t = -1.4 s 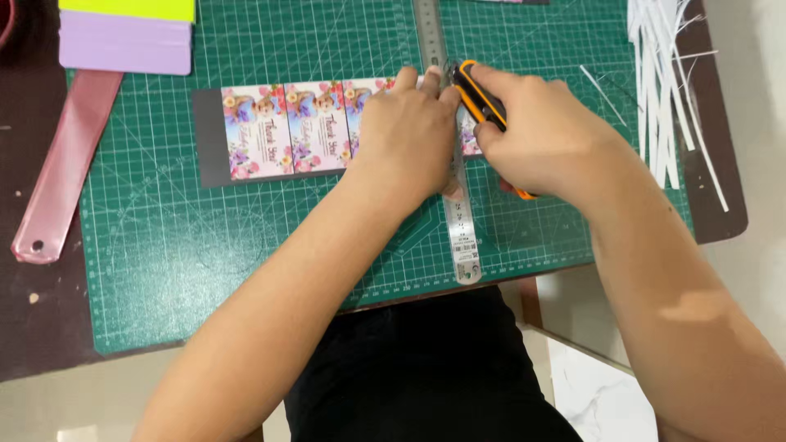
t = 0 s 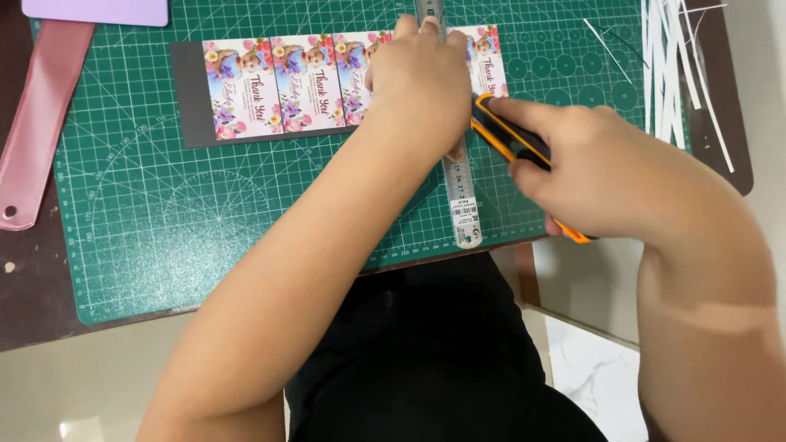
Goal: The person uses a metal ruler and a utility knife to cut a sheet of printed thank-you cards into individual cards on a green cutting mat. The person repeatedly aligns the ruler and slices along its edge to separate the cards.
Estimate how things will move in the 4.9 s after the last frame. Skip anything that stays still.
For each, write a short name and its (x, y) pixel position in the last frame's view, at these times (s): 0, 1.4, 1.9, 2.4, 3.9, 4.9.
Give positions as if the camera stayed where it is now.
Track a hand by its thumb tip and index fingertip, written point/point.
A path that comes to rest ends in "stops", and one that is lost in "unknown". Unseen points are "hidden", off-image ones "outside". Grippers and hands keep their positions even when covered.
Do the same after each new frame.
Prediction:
metal ruler: (443, 83) (435, 87) (425, 72) (429, 78) outside (434, 24)
orange and black utility knife: (528, 160) (588, 68) stops
single-row strip of thank-you cards: (322, 86) (322, 86) (322, 86) (322, 86) (340, 43) (324, 61)
single floral thank-you card: (484, 64) (484, 64) (475, 78) (480, 80) (487, 69) (505, 65)
left hand: (462, 154)/(447, 40) (442, 178)/(438, 53) (437, 173)/(429, 42) (440, 175)/(432, 46) (447, 16)/outside (437, 28)/outside
right hand: (528, 164)/(484, 108) (494, 126)/(485, 23) (490, 141)/(483, 39) (495, 138)/(492, 39) (486, 37)/(476, 23) (490, 40)/(478, 33)

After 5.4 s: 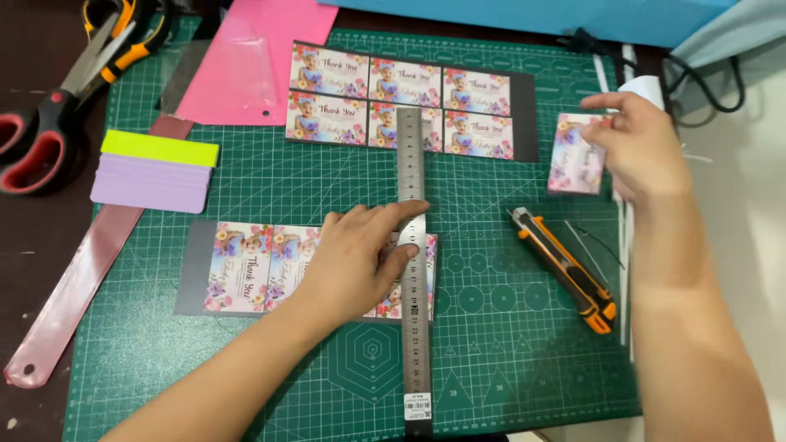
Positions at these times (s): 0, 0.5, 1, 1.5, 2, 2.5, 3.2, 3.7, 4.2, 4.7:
metal ruler: (414, 264) (409, 263) (357, 222) (384, 203) (402, 242) (432, 271) (439, 281) (436, 268) (433, 261) (431, 260)
orange and black utility knife: (564, 268) (564, 268) (564, 268) (564, 268) (564, 268) (562, 262) (505, 238) stops
single-row strip of thank-you cards: (307, 271) (316, 282) (265, 233) (305, 208) (336, 255) (339, 255) (357, 265) (354, 248) (352, 234) (352, 234)
single floral thank-you card: (577, 155) (564, 154) (563, 148) (563, 146) (563, 154) (570, 146) stops
left hand: (408, 249)/(422, 211) (403, 236)/(422, 205) (351, 185)/(368, 159) (390, 166)/(415, 141) (414, 206)/(434, 192) (425, 244)/(425, 209) (439, 319)/(445, 244) (430, 308)/(440, 245) stops
right hand: (583, 129)/(585, 104) (609, 133)/(609, 98) (557, 190)/(568, 106) (564, 148)/(569, 107) (562, 190)/(555, 143) (546, 262)/(555, 219) (458, 260)/(487, 213) (454, 245)/(495, 218) stops

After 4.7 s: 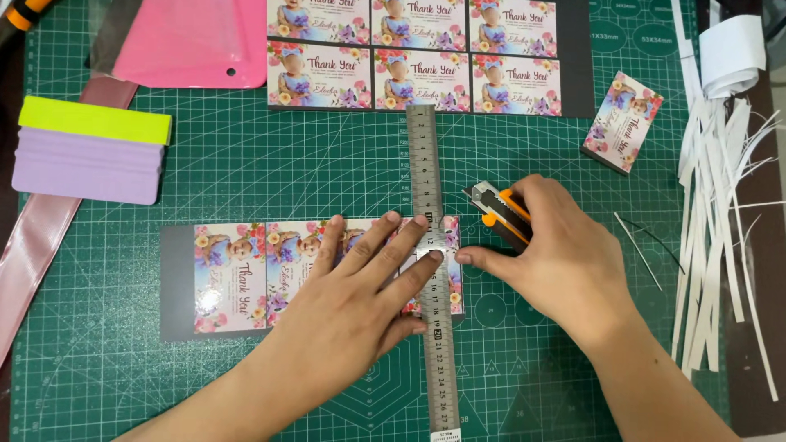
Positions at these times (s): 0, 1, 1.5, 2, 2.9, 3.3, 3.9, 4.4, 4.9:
left hand: (427, 326)/(438, 259) (418, 326)/(431, 258) (417, 324)/(432, 257) (416, 324)/(432, 254) (419, 340)/(436, 270) (418, 337)/(434, 266) (411, 335)/(430, 267) stops
right hand: (462, 252)/(516, 220) (454, 255)/(510, 214) (455, 253)/(511, 217) (456, 251)/(512, 215) (460, 272)/(510, 216) stops

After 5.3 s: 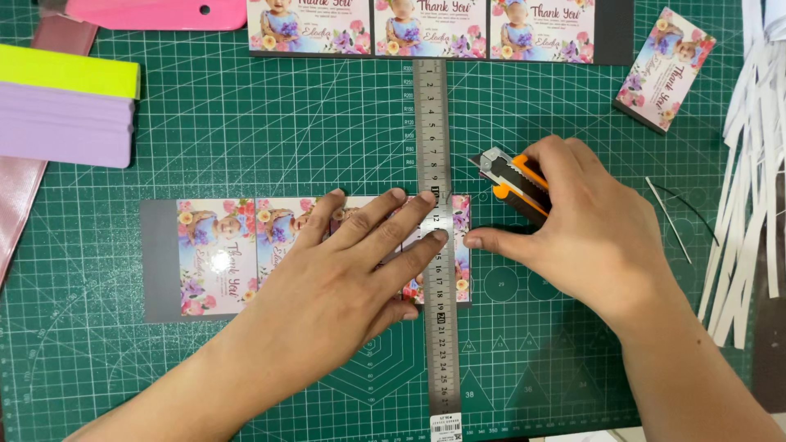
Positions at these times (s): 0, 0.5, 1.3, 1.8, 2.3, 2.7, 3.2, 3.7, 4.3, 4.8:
orange and black utility knife: (543, 209) (543, 209) (542, 209) (544, 210) (544, 209) (543, 209) (545, 209) (546, 222) (557, 224) (558, 224)
left hand: (415, 310)/(440, 236) (413, 310)/(439, 233) (413, 311)/(440, 233) (413, 311)/(440, 235) (412, 310)/(438, 235) (412, 311)/(438, 237) (415, 310)/(440, 235) (391, 315)/(396, 233) (402, 249)/(402, 234) (402, 242)/(399, 231)
right hand: (472, 237)/(528, 174) (471, 236)/(529, 175) (471, 236)/(531, 173) (471, 237)/(530, 178) (471, 237)/(531, 180) (471, 238)/(530, 179) (472, 238)/(532, 180) (476, 243)/(531, 188) (482, 250)/(535, 191) (484, 249)/(537, 193)

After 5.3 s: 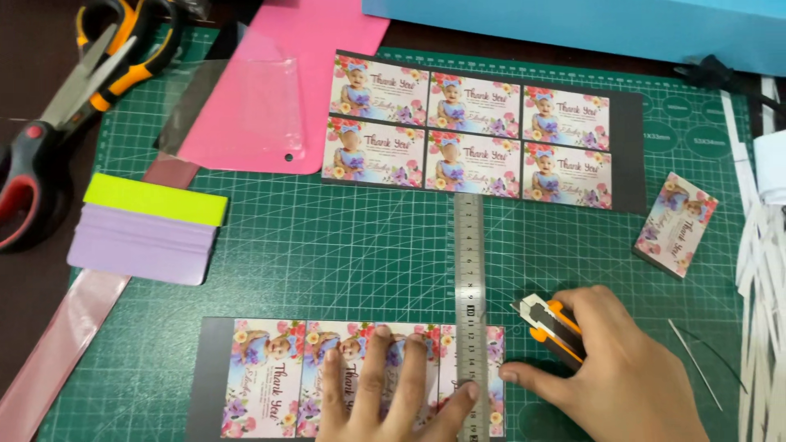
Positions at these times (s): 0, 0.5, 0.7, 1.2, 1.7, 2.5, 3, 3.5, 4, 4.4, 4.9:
metal ruler: (472, 368) (470, 368) (471, 368) (471, 368) (471, 368) (470, 368) (471, 368) (470, 367) (456, 365) (440, 364) (432, 366)
left hand: (484, 395)/(471, 371) (483, 395)/(474, 369) (483, 395)/(472, 370) (481, 395)/(474, 369) (484, 394)/(469, 367) (483, 393)/(466, 365) (483, 393)/(469, 367) (484, 392)/(460, 367) (464, 385)/(451, 382) (428, 389)/(430, 407) (440, 399)/(436, 376)

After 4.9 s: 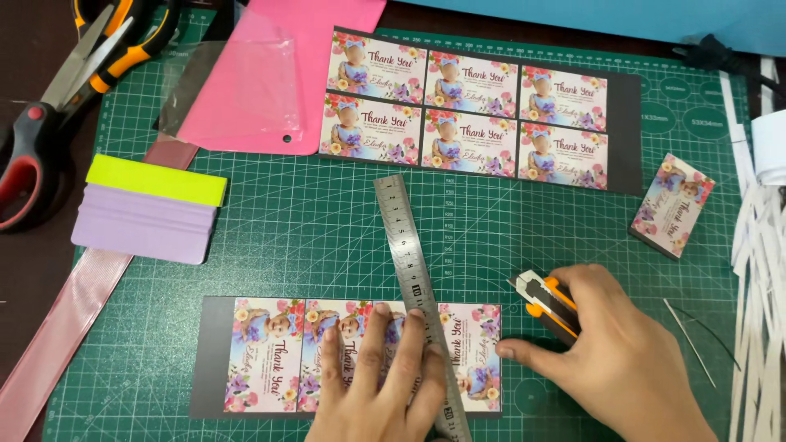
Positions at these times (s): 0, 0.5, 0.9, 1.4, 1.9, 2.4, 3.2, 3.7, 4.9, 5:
metal ruler: (431, 344) (431, 345) (430, 345) (431, 345) (452, 347) (486, 348) stops
orange and black utility knife: (575, 329) (573, 327) (574, 328) (574, 328) (566, 324) (569, 311) (569, 325) (568, 325) (565, 309) (566, 306)
left hand: (439, 374)/(435, 353) (441, 378)/(433, 355) (439, 374)/(433, 355) (443, 383)/(432, 356) outside/(459, 352) outside/(497, 351) (455, 379)/(458, 345) (454, 380)/(458, 343) outside/(486, 340) outside/(487, 340)
right hand: (506, 349)/(558, 290) (503, 347)/(555, 293) (504, 346)/(558, 290) (502, 347)/(557, 292) (500, 340)/(552, 291) (503, 331)/(555, 284) (504, 342)/(555, 293) (503, 343)/(556, 292) (501, 334)/(552, 280) (502, 337)/(554, 274)

